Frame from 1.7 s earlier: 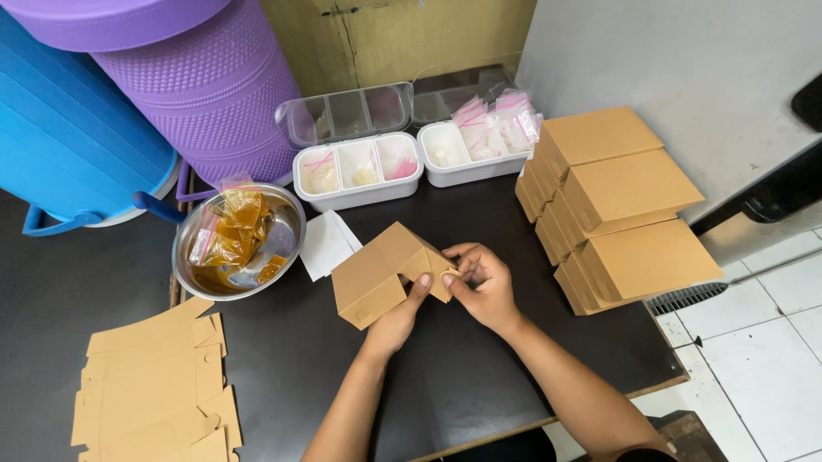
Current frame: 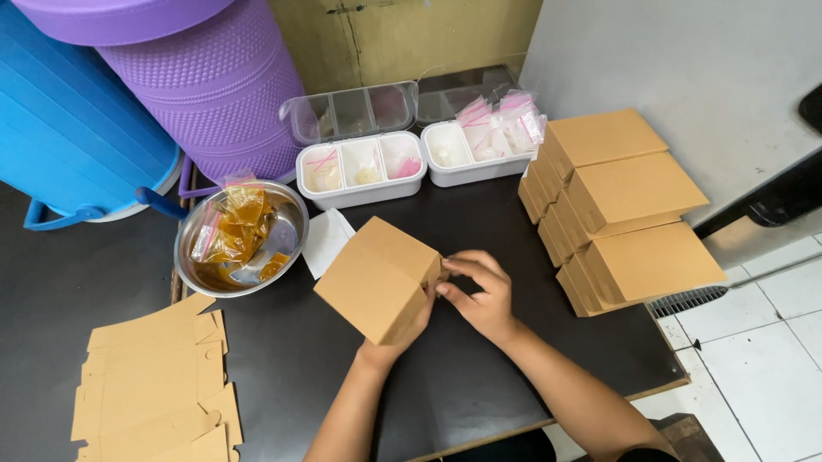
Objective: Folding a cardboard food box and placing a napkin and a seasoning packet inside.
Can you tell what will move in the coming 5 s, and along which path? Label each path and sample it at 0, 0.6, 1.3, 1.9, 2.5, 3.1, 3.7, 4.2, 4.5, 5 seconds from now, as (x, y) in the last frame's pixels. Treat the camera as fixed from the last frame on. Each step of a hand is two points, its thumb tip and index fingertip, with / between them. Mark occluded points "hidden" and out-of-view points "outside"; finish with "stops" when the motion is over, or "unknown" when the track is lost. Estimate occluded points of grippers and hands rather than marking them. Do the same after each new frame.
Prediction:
brown cardboard food box: (379, 280) (400, 277) (407, 267) (415, 260) (408, 252) (401, 254) (429, 255) (440, 253) (440, 252) (433, 251)
left hand: (416, 279)/(411, 272) (445, 292)/(436, 287) (446, 283)/(433, 268) (437, 274)/(436, 270) (437, 287)/(431, 279) (440, 291)/(435, 296) (410, 288)/(419, 271) (393, 260)/(386, 244) (395, 267)/(395, 247) (387, 265)/(381, 248)
right hand: (436, 282)/(444, 262) (443, 272)/(457, 267) (449, 265)/(463, 268) (449, 266)/(459, 257) (442, 274)/(449, 271) (434, 285)/(444, 254) (464, 252)/(470, 228) (482, 242)/(490, 216) (483, 236)/(500, 212) (485, 238)/(484, 213)

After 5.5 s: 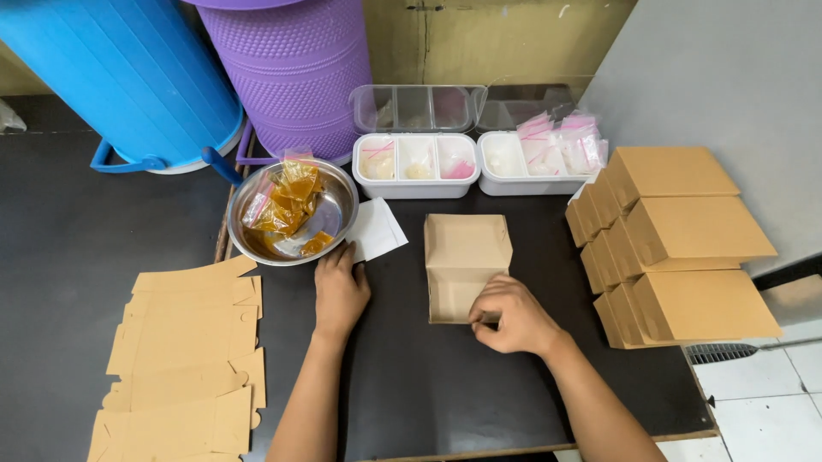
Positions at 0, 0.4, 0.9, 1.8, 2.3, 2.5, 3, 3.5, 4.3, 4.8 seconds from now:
brown cardboard food box: (467, 267) (467, 268) (479, 270) (479, 270) (479, 270) (479, 270) (479, 270) (479, 270) (456, 262) (449, 269)
white paper napkin: (374, 230) (371, 229) (449, 258) (472, 301) (474, 301) (472, 302) (472, 302) (468, 305) (469, 302) (463, 308)
left hand: (359, 266)/(355, 245) (356, 253)/(359, 251) (406, 266)/(417, 263) (448, 292)/(448, 267) (445, 293)/(457, 286) (442, 292)/(455, 285) (439, 292)/(451, 286) (454, 302)/(454, 296) (465, 330)/(462, 305) (443, 330)/(446, 311)
right hand: (474, 324)/(475, 323) (466, 316)/(476, 321) (483, 291)/(488, 246) (490, 291)/(484, 274) (491, 297)/(485, 276) (489, 302)/(481, 279) (489, 296)/(475, 291) (480, 306)/(470, 299) (483, 300)/(470, 295) (476, 302)/(467, 294)

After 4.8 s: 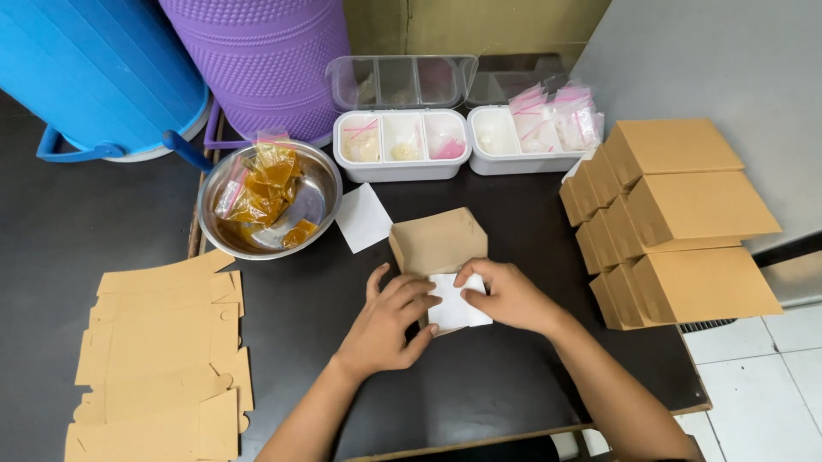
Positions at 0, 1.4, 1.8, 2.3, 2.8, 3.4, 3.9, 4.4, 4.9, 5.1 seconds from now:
left hand: (436, 327)/(439, 306) (426, 302)/(421, 267) (428, 300)/(440, 286) (451, 326)/(451, 312) (462, 329)/(447, 323) (473, 347)/(453, 326) (453, 346)/(451, 335) (454, 348)/(457, 338) (444, 348)/(445, 338) (436, 348)/(439, 335)
right hand: (470, 295)/(460, 286) (463, 281)/(468, 271) (474, 282)/(479, 263) (487, 287)/(471, 277) (481, 291)/(469, 284) (479, 297)/(467, 285) (482, 290)/(472, 278) (479, 286)/(474, 274) (467, 318)/(451, 298) (459, 324)/(448, 295)

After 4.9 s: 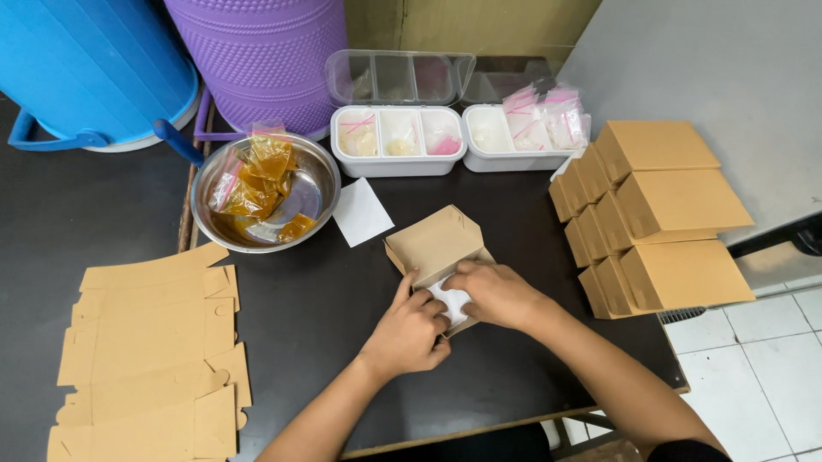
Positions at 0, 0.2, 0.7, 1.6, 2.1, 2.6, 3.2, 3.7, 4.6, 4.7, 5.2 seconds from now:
brown cardboard food box: (439, 263) (440, 264) (441, 267) (453, 268) (459, 274) stops
zip packet of pale yellow seasoning: (401, 144) (401, 144) (401, 144) (401, 144) (401, 142) (381, 136) (444, 229) (468, 239) (475, 244) (476, 245) (483, 252)
left hand: (445, 338)/(445, 328) (437, 337)/(439, 325) (436, 339)/(439, 323) (426, 333)/(425, 330) (424, 281)/(430, 261) (368, 167)/(365, 143) (443, 203)/(443, 186) (466, 216)/(470, 210) (473, 229)/(473, 229) (474, 230)/(475, 230) (476, 233)/(474, 252)
right hand: (467, 308)/(451, 289) (460, 314)/(449, 286) (483, 297)/(466, 276) (473, 286)/(468, 266) (406, 144)/(406, 152) (365, 120)/(366, 120) (467, 197)/(470, 187) (473, 221)/(474, 210) (478, 229)/(475, 222) (480, 229)/(475, 223) (474, 232)/(482, 231)

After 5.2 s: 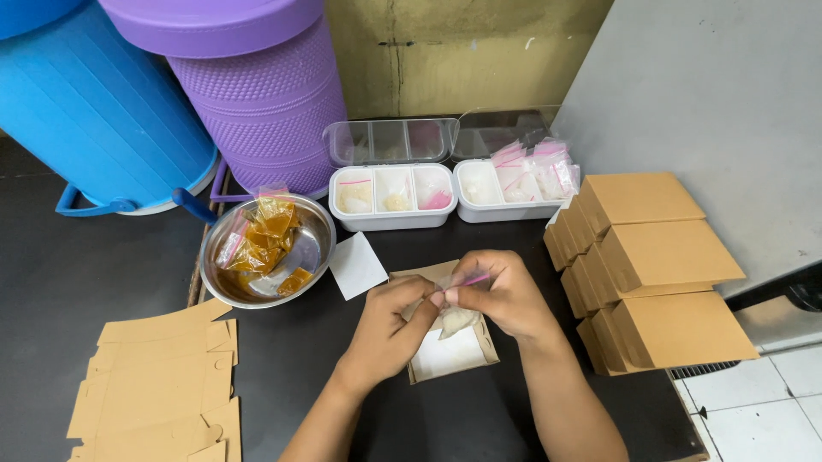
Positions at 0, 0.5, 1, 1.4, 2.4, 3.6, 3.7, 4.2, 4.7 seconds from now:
zip packet of pale yellow seasoning: (459, 309) (447, 314) (449, 312) (440, 311) (454, 319) (454, 289) (461, 280) (461, 288) (429, 346)
left hand: (439, 296)/(440, 313) (428, 293)/(429, 316) (426, 294)/(426, 320) (452, 300)/(449, 300) (460, 314)/(470, 302) (441, 292)/(448, 264) (457, 307)/(448, 271) (448, 310)/(448, 284) (411, 342)/(412, 335)
right hand: (444, 292)/(452, 291) (454, 294)/(464, 295) (473, 295)/(479, 295) (455, 309)/(464, 302) (472, 309)/(479, 309) (465, 296)/(471, 293) (470, 287)/(473, 281) (460, 297)/(460, 278) (436, 337)/(426, 327)

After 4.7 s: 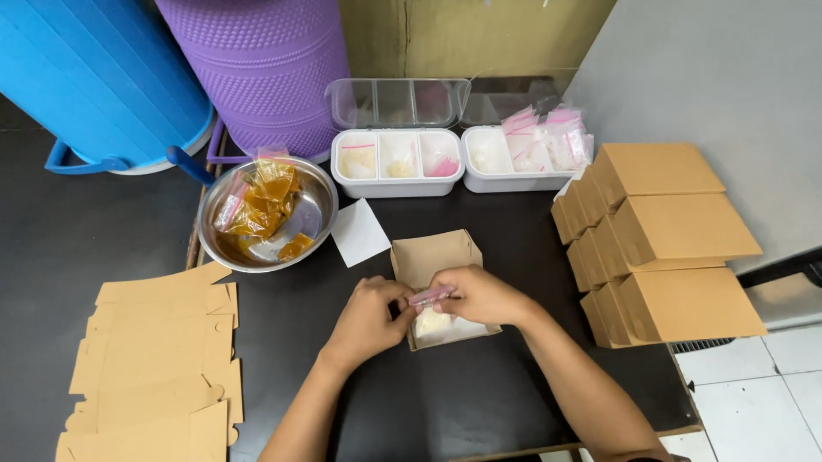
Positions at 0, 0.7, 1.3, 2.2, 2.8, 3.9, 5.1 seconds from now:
left hand: (416, 309)/(418, 302) (401, 308)/(408, 295) (406, 300)/(408, 293) (437, 198)/(438, 187) (417, 193)/(412, 175) (532, 159)/(525, 153) (536, 156)/(535, 155)
right hand: (440, 305)/(431, 295) (434, 320)/(432, 311) (433, 314)/(433, 313) (474, 178)/(463, 162) (444, 161)/(438, 162) (543, 175)/(536, 166) (539, 161)/(541, 149)

